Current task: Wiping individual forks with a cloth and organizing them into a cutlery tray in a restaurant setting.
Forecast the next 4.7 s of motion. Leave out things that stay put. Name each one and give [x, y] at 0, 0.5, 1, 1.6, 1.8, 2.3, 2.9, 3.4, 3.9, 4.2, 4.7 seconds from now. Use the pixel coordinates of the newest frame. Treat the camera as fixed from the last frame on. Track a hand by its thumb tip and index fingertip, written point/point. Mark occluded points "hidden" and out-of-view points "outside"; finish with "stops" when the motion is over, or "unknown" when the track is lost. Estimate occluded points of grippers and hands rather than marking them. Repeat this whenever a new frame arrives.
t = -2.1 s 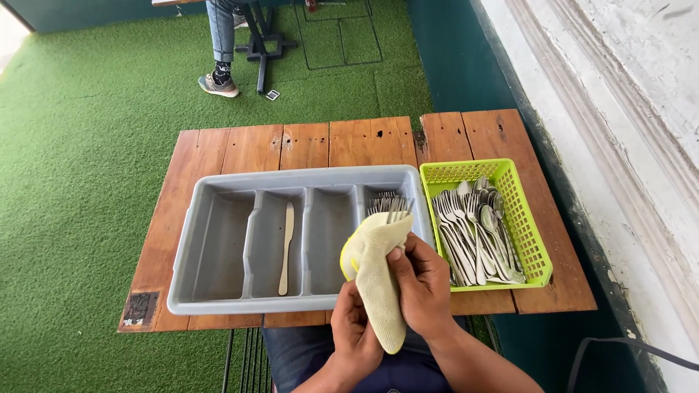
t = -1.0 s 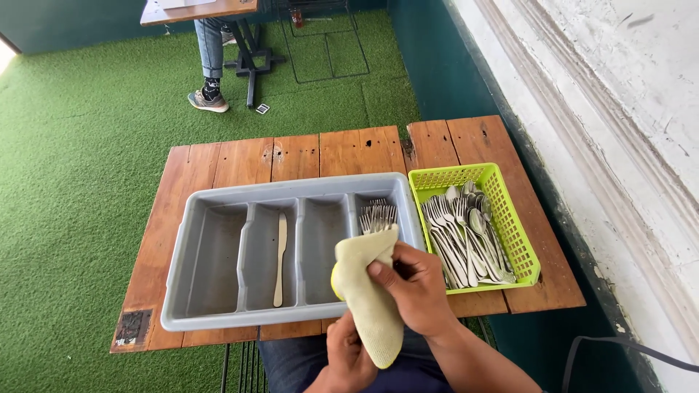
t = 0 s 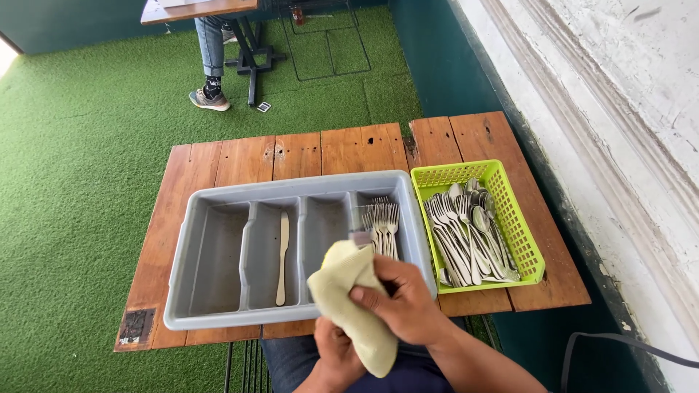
pale yellow cloth: [349, 300] [376, 283] [355, 300] [345, 304] [371, 285] [354, 297] [374, 292] [367, 288] [362, 290] [379, 283] [365, 293]
metal fork: [359, 240] [377, 231] [368, 242] [352, 243] [377, 237] [364, 242] [387, 236] [374, 237] [374, 234] [385, 237] [375, 240]
left hand: [379, 325]/[372, 331] [382, 328]/[376, 335] [379, 329]/[361, 345] [375, 323]/[367, 330] [379, 326]/[379, 330] [377, 326]/[371, 333] [381, 322]/[374, 327] [380, 325]/[375, 329] [367, 319]/[356, 341] [388, 325]/[385, 335] [388, 325]/[381, 334]
right hand: [352, 292]/[347, 283] [385, 257]/[374, 258] [356, 289]/[356, 281] [348, 295]/[346, 290] [379, 263]/[371, 253] [358, 289]/[355, 282] [378, 275]/[372, 269] [372, 277]/[369, 271] [368, 286]/[355, 279] [390, 267]/[375, 265] [369, 295]/[367, 287]

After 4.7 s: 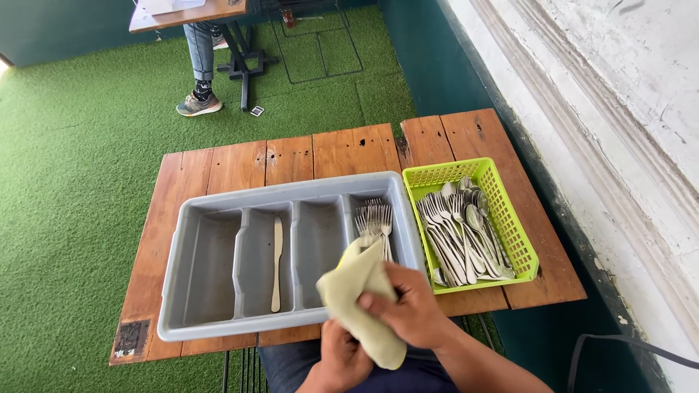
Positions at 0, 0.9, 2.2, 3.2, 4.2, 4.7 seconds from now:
metal fork: [367, 242] [362, 245] [356, 252] [362, 244] [364, 239] [350, 237]
right hand: [360, 299]/[358, 291] [357, 304]/[352, 293] [344, 302]/[360, 303] [352, 293]/[362, 298] [359, 275]/[368, 284] [350, 285]/[362, 290]

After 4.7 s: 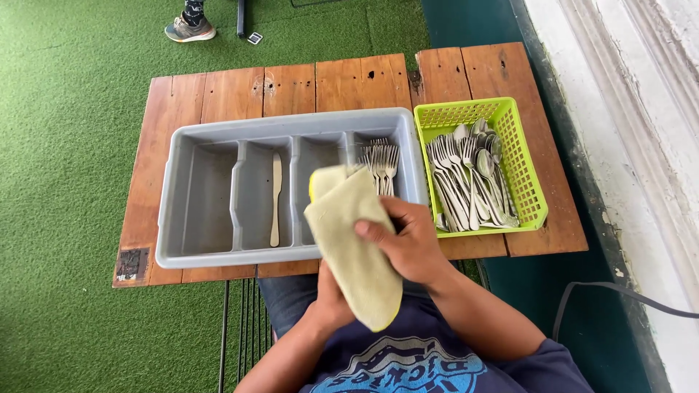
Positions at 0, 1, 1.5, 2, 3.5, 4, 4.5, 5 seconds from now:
pale yellow cloth: [352, 240] [346, 250] [358, 226] [376, 209] [375, 219] [357, 245] [375, 212] [418, 173]
metal fork: [355, 175] [342, 183] hidden hidden hidden [369, 184] [380, 223] [393, 267]
left hand: [381, 274]/[386, 274] [373, 274]/[380, 276] [381, 280]/[374, 289] [381, 279]/[373, 288] [379, 289]/[375, 289] [381, 283]/[374, 281] [375, 283]/[369, 286] [392, 286]/[392, 287]
right hand: [353, 222]/[365, 228] [347, 244]/[339, 242] [364, 225]/[361, 228] [381, 202]/[386, 220] [373, 212]/[372, 216] [356, 246]/[358, 245] [371, 219]/[372, 217] [425, 174]/[424, 173]

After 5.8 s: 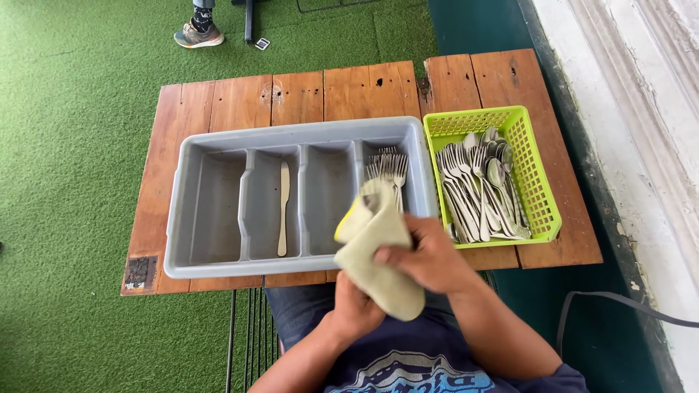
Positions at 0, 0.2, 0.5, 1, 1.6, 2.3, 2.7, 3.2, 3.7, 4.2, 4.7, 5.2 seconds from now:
pale yellow cloth: [376, 249] [377, 256] [363, 246] [379, 228] [361, 248] [370, 222] [368, 230] [372, 218] [385, 218] [382, 249] [409, 241] [516, 194]
metal fork: [370, 207] [369, 206] [349, 203] [350, 203] [351, 203] hidden hidden hidden [376, 191] [345, 218] [328, 195] [381, 190]
left hand: [395, 279]/[401, 282] [394, 286]/[397, 291] [397, 280]/[400, 283] [387, 289]/[381, 297] [393, 288]/[384, 297] [373, 274]/[367, 285] [380, 278]/[377, 292] [383, 272]/[382, 281] [352, 241]/[363, 244] [331, 192]/[339, 195] [317, 184]/[327, 192] [381, 168]/[382, 181]
right hand: [366, 250]/[380, 243] [372, 247]/[388, 258] [366, 266]/[368, 254] [392, 234]/[392, 237] [364, 265]/[359, 243] [369, 245]/[373, 233] [375, 249]/[371, 240] [372, 229]/[379, 231] [389, 223]/[393, 241] [386, 258]/[404, 268] [404, 247]/[420, 256] [527, 189]/[526, 193]

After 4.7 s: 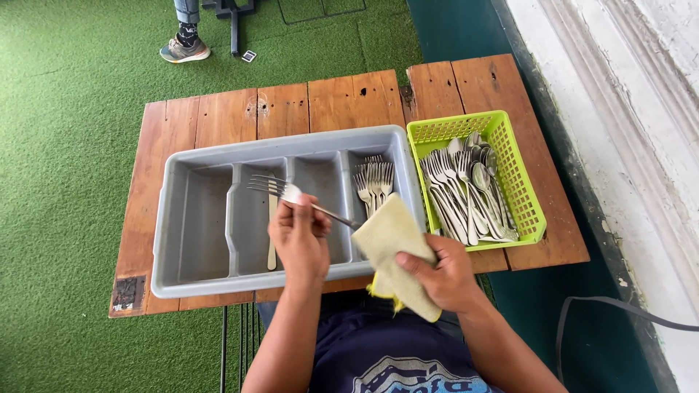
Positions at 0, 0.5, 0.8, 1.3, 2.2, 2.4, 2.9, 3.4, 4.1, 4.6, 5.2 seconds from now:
pale yellow cloth: [395, 251] [500, 200] [500, 201] [548, 192] [527, 191] [530, 191] [503, 201] [409, 230] [355, 239] [344, 267] [358, 262]
metal fork: [315, 207] [369, 200] [370, 200] hidden hidden hidden hidden hidden hidden hidden hidden
metal fork: hidden hidden hidden hidden hidden [454, 198] [462, 178] [385, 203] [310, 227] [349, 233] [367, 221]
left hand: [302, 197]/[313, 204] [367, 178]/[369, 190] [383, 205]/[374, 208] [457, 220]/[458, 216] [454, 239]/[451, 214] [463, 230]/[467, 218] [455, 222]/[453, 222] [379, 257]/[384, 253] [315, 287]/[316, 280] [350, 297]/[348, 291] [361, 303]/[371, 284]
right hand: [391, 257]/[407, 266] [510, 194]/[510, 198] [502, 195]/[505, 196] [535, 187]/[545, 191] [521, 197]/[522, 206] [523, 196]/[525, 204] [546, 201]/[505, 186] [433, 213]/[441, 184] [392, 219]/[376, 220] [359, 265]/[356, 247] [365, 252]/[364, 246]

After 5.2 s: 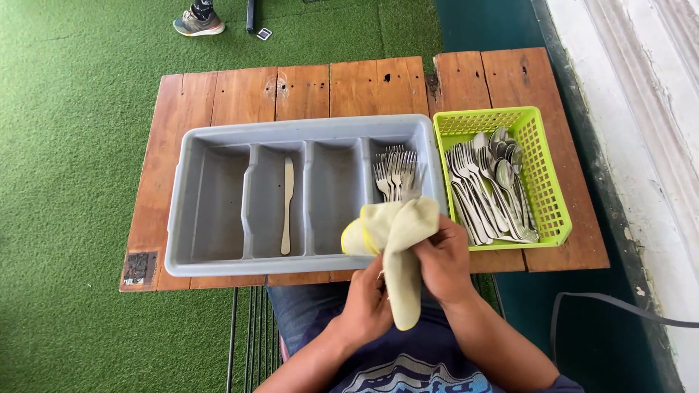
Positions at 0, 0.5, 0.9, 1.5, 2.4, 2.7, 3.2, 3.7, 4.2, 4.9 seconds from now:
pale yellow cloth: [395, 242] [397, 240] [393, 239] [382, 254] [401, 240] [391, 254] [391, 256] [390, 241] [395, 235] [382, 234]
metal fork: [406, 202] [403, 194] [401, 194] [380, 193] [395, 196] [382, 199] [384, 202] [398, 194] [403, 192] [395, 188]
left hand: [396, 283]/[407, 265] [400, 288]/[392, 288] [397, 285]/[393, 288] [391, 270]/[387, 273] [402, 282]/[403, 289] [391, 280]/[399, 280] [394, 282]/[398, 287] [389, 279]/[390, 285] [401, 276]/[398, 285] [385, 272]/[390, 277]
right hand: [404, 232]/[402, 226] [408, 225]/[402, 212] [403, 224]/[397, 212] [384, 235]/[376, 228] [412, 226]/[402, 213] [397, 238]/[387, 224] [393, 243]/[387, 239] [397, 225]/[391, 220] [406, 218]/[399, 199] [387, 218]/[383, 219]

